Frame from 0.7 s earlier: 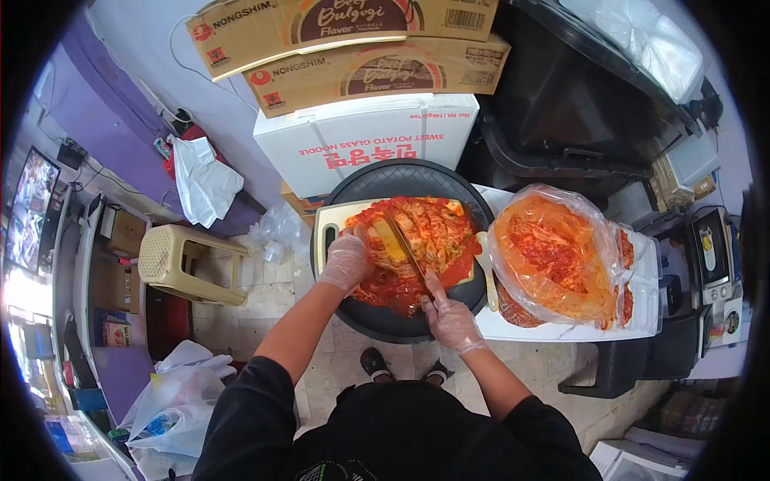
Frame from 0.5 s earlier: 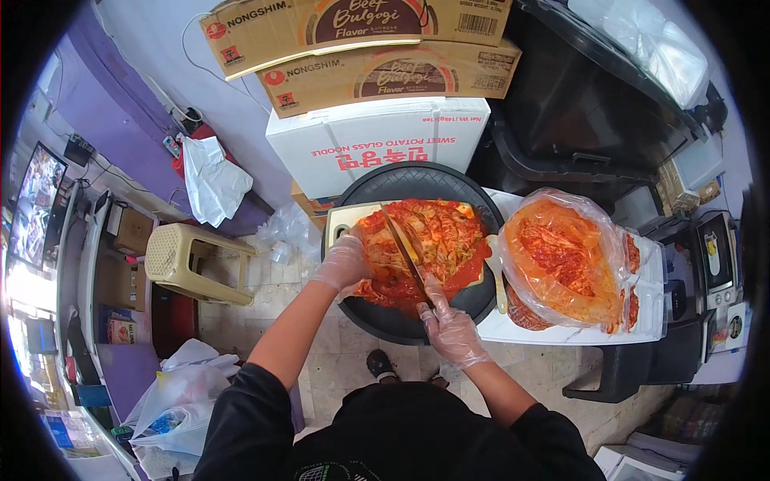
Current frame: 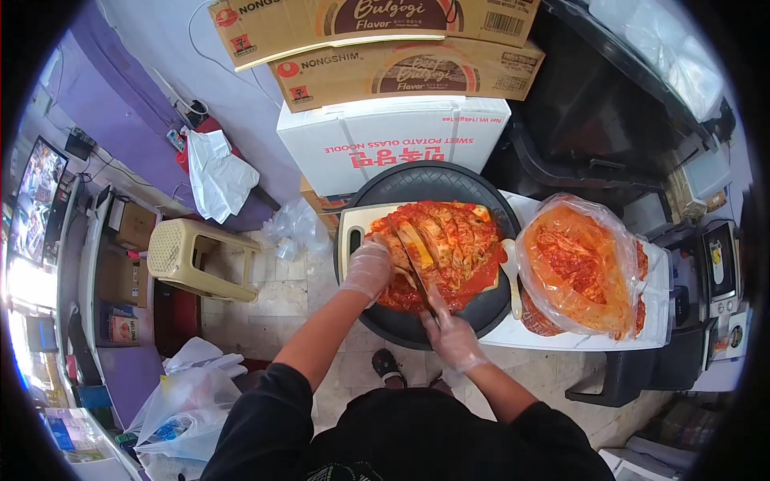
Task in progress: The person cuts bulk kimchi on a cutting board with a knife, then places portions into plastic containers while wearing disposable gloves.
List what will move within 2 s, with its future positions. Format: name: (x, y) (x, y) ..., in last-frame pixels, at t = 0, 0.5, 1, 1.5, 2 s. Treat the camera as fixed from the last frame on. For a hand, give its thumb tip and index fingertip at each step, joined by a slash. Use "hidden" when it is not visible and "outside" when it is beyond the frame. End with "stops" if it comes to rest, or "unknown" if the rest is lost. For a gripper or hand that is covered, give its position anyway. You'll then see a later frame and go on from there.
kitchen knife: (414, 273) (423, 291) (427, 258) (391, 230) (396, 238)
right hand: (426, 315)/(433, 286) (438, 328)/(441, 297) (444, 300)/(447, 273) (406, 282)/(414, 250) (415, 286)/(422, 261)

